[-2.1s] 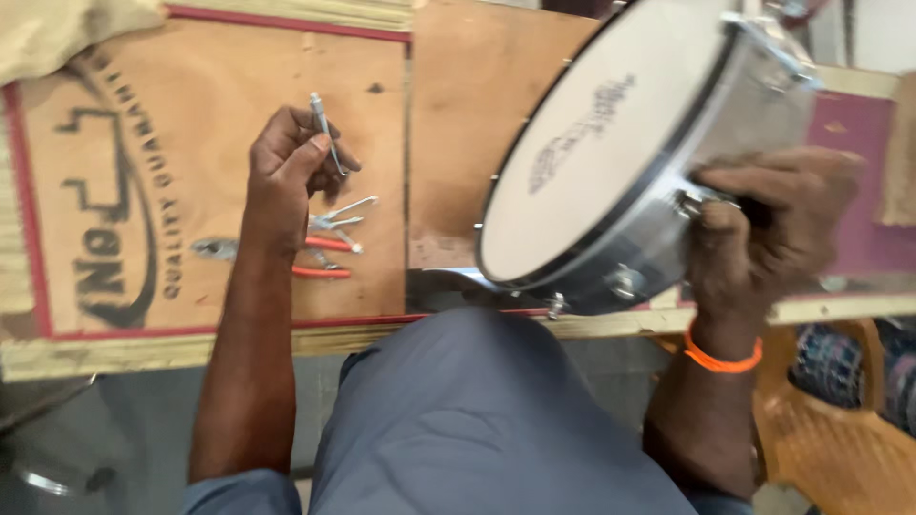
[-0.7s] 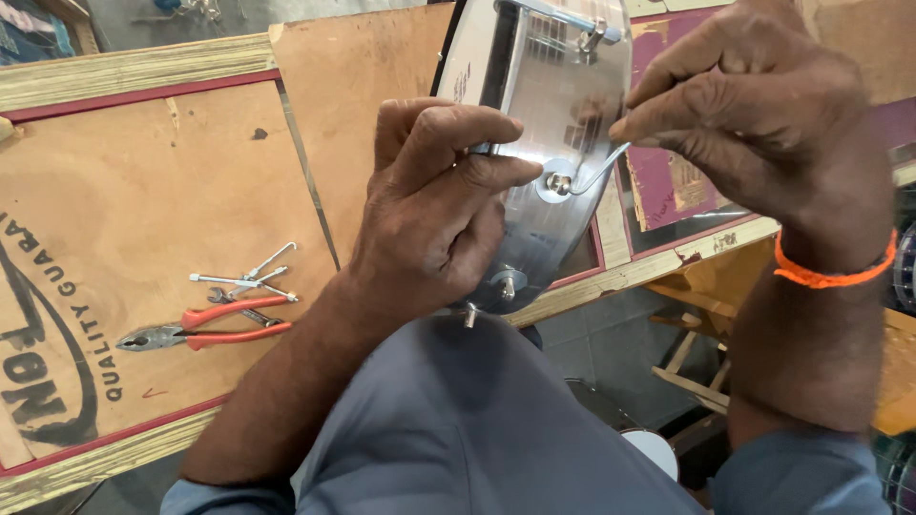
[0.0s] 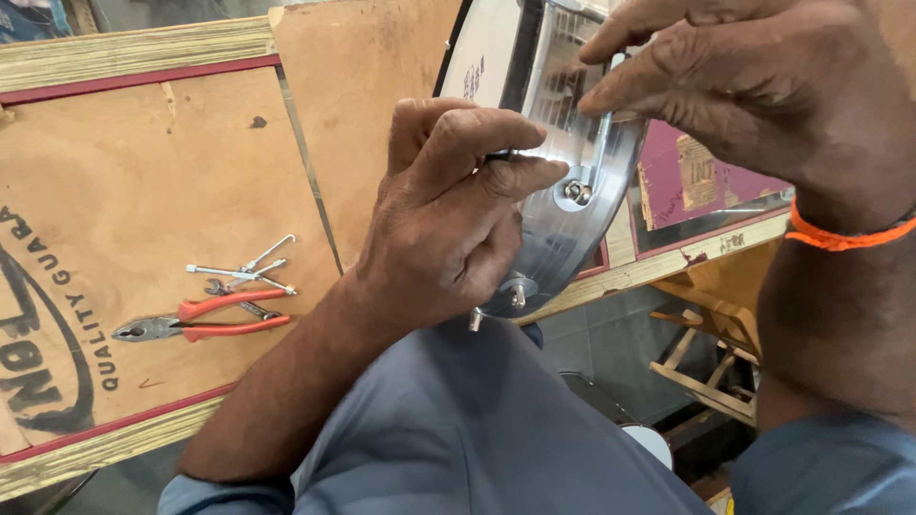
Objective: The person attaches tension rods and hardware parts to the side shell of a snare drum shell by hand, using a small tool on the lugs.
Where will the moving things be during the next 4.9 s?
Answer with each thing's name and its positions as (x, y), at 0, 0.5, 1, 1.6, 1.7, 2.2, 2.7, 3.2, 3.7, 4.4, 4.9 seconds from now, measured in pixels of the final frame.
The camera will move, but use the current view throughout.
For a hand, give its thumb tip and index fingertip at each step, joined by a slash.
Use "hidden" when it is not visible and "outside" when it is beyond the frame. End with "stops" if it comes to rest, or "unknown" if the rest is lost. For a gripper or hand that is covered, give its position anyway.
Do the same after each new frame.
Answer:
chrome snare drum: (541, 150) (552, 121) (546, 118) (545, 143) (551, 153) (549, 138) (543, 145) (532, 141) (533, 147) (542, 154) (545, 146)
hooked metal tension rod: (603, 132) (618, 204) (598, 177) (586, 190) (574, 197) (574, 183) (554, 190) (550, 187) (547, 189) (551, 183) (557, 186)
left hand: (503, 192)/(555, 168) (559, 209)/(592, 170) (547, 182)/(564, 156) (543, 201)/(560, 174) (541, 206)/(558, 177) (538, 192)/(539, 173) (468, 190)/(493, 141) (495, 197)/(501, 159) (484, 185)/(498, 154) (487, 186)/(487, 165) (496, 188)/(500, 168)
right hand: (632, 96)/(606, 89) (616, 247)/(645, 191) (592, 247)/(593, 221) (581, 286)/(645, 202) (568, 277)/(627, 184) (590, 212)/(627, 157) (606, 192)/(636, 165) (603, 196)/(622, 175) (598, 201)/(624, 180) (604, 205)/(620, 172) (602, 212)/(627, 171)

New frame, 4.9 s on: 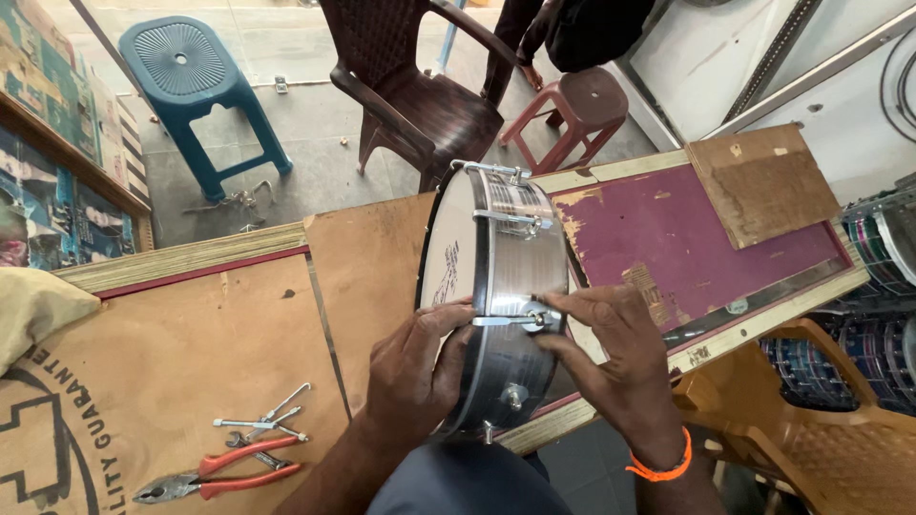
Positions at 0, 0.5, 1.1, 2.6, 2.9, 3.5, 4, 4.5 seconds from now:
chrome snare drum: (494, 296) (491, 290) (487, 287) (493, 299) (496, 303) (494, 310) (499, 317) (499, 333)
left hand: (466, 327)/(465, 314) (468, 326)/(468, 316) (500, 322)/(464, 351) (472, 335)/(467, 323) (475, 336)/(477, 318) (486, 348)/(482, 331) (478, 340)/(470, 327) (467, 327)/(462, 323)
right hand: (545, 335)/(551, 305) (519, 332)/(517, 313) (511, 321)/(511, 322) (551, 326)/(554, 307) (555, 333)/(556, 306) (564, 331)/(558, 304) (546, 339)/(549, 315) (544, 341)/(546, 313)

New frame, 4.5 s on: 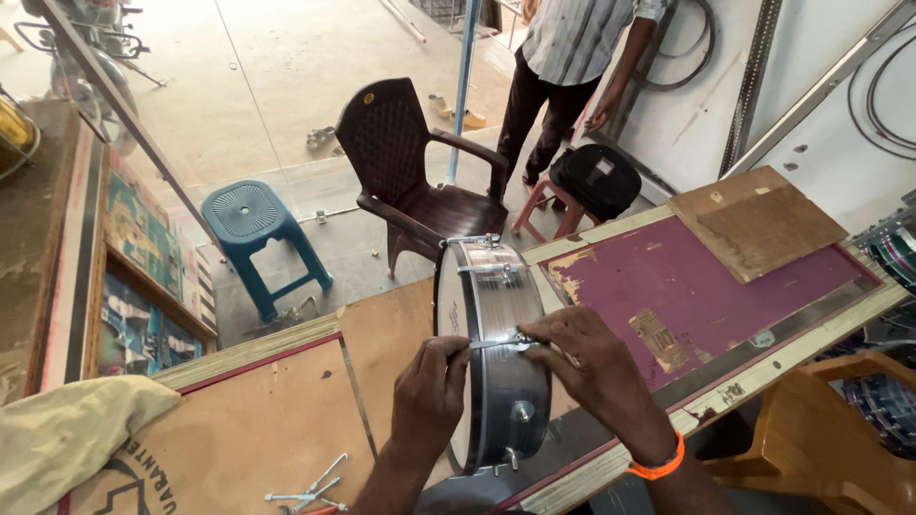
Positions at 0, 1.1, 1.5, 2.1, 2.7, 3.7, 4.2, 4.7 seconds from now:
chrome snare drum: (492, 351) (528, 361) (520, 336) (507, 320) (502, 326) (515, 325) stops
hooked metal tension rod: (498, 343) (513, 354) (511, 348) (503, 348) (505, 343) stops
left hand: (467, 351)/(460, 346) (488, 346)/(476, 369) (493, 342)/(481, 360) (464, 356)/(476, 359) (463, 351)/(454, 377) (507, 366)/(488, 343) (499, 370)/(478, 349) (504, 368)/(481, 340)
right hand: (531, 352)/(528, 328) (534, 367)/(525, 352) (531, 362)/(527, 346) (528, 351)/(533, 339) (540, 348)/(539, 320) (544, 346)/(546, 323) (538, 350)/(547, 332) (540, 342)/(547, 322)

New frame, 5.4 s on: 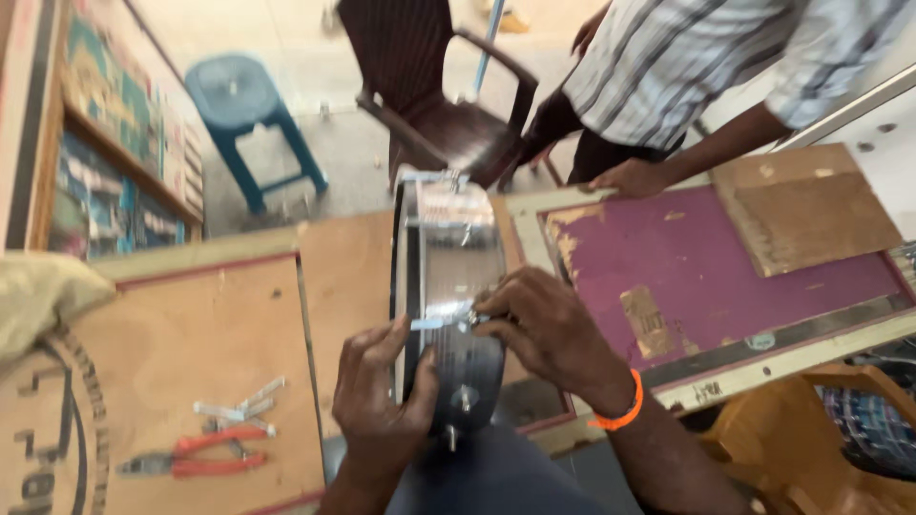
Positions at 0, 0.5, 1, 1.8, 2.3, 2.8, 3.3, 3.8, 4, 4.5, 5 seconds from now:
chrome snare drum: (448, 303) (443, 328) (437, 321) (422, 302) (422, 288) (434, 294) (428, 298) (432, 305) (430, 300) (426, 304) (431, 298)
hooked metal tension rod: (444, 322) (429, 317) (427, 297) (432, 268) (434, 267) (435, 269) (434, 267) (445, 273) (445, 270) stops
left hand: (427, 350)/(402, 321) (410, 347)/(387, 311) (405, 329)/(380, 285) (402, 297)/(389, 249) (408, 299)/(385, 248) (408, 306)/(387, 247) (408, 303)/(390, 248) (417, 305)/(403, 251) (415, 302)/(403, 249) (413, 298)/(402, 248) (413, 292)/(404, 240)
right hand: (480, 329)/(494, 310) (458, 327)/(475, 305) (454, 310)/(474, 294) (453, 298)/(472, 262) (457, 291)/(478, 265) (465, 281)/(482, 271) (463, 285)/(476, 272) (470, 292)/(494, 284) (472, 294)/(489, 278) (468, 288)/(481, 279) (480, 283)/(493, 275)

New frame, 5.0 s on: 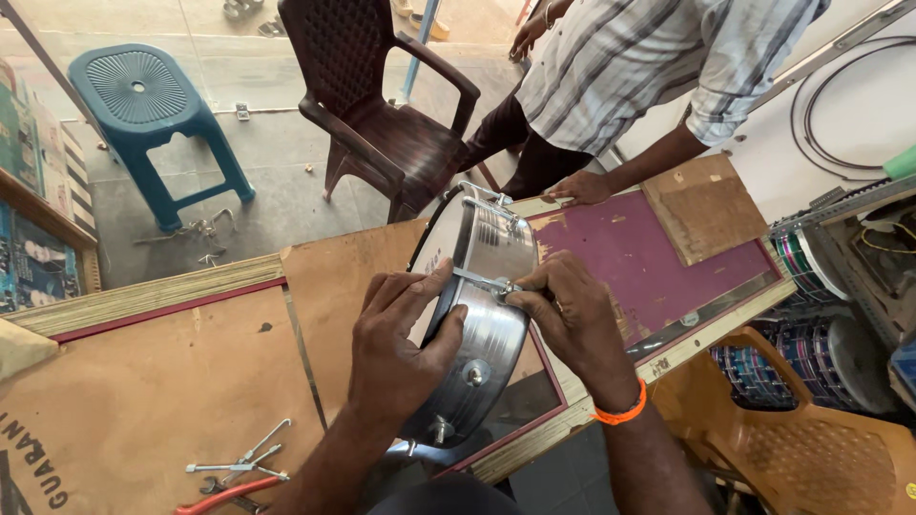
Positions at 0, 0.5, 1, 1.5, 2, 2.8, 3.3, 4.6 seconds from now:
hooked metal tension rod: (482, 280) (481, 277) (480, 279) (469, 281) (470, 272) (474, 282) (475, 291) (456, 227)
left hand: (456, 311)/(447, 259) (455, 308)/(447, 254) (458, 309)/(446, 258) (448, 308)/(435, 262) (445, 312)/(428, 258) (450, 324)/(436, 266) (448, 326)/(437, 264) (455, 292)/(450, 329)
right hand: (509, 296)/(523, 288) (506, 291)/(522, 281) (506, 296)/(518, 281) (520, 262)/(518, 161) (498, 297)/(508, 273) (490, 305)/(515, 284) (496, 306)/(513, 300) (495, 370)/(513, 305)

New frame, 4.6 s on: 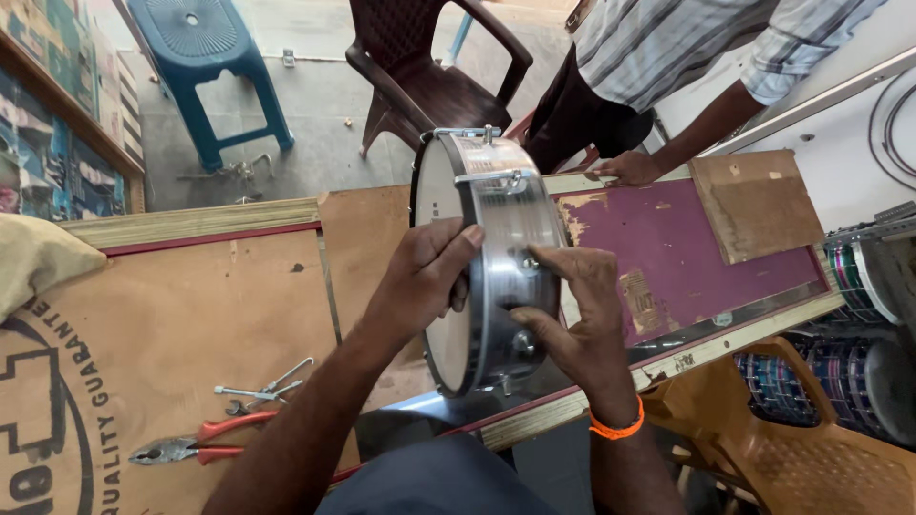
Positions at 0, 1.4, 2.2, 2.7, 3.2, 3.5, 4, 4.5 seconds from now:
chrome snare drum: (487, 260) (483, 256) (471, 245) stops
hooked metal tension rod: (245, 392) (245, 392) (217, 405) (219, 365) (483, 366) (491, 377) (506, 361) (487, 364)
left hand: (478, 230)/(468, 268) (418, 199)/(434, 162) (209, 408)/(221, 386) (206, 382)/(206, 375) (486, 370)/(487, 342) (486, 388)/(492, 352) (469, 381)/(458, 367) (441, 364)/(432, 363)
right hand: (509, 314)/(535, 250) (748, 278)/(774, 218) (527, 307)/(545, 273) (621, 333)/(634, 311) (496, 367)/(497, 346) (503, 385)/(494, 354) (533, 349)/(528, 338) (516, 359)/(513, 350)

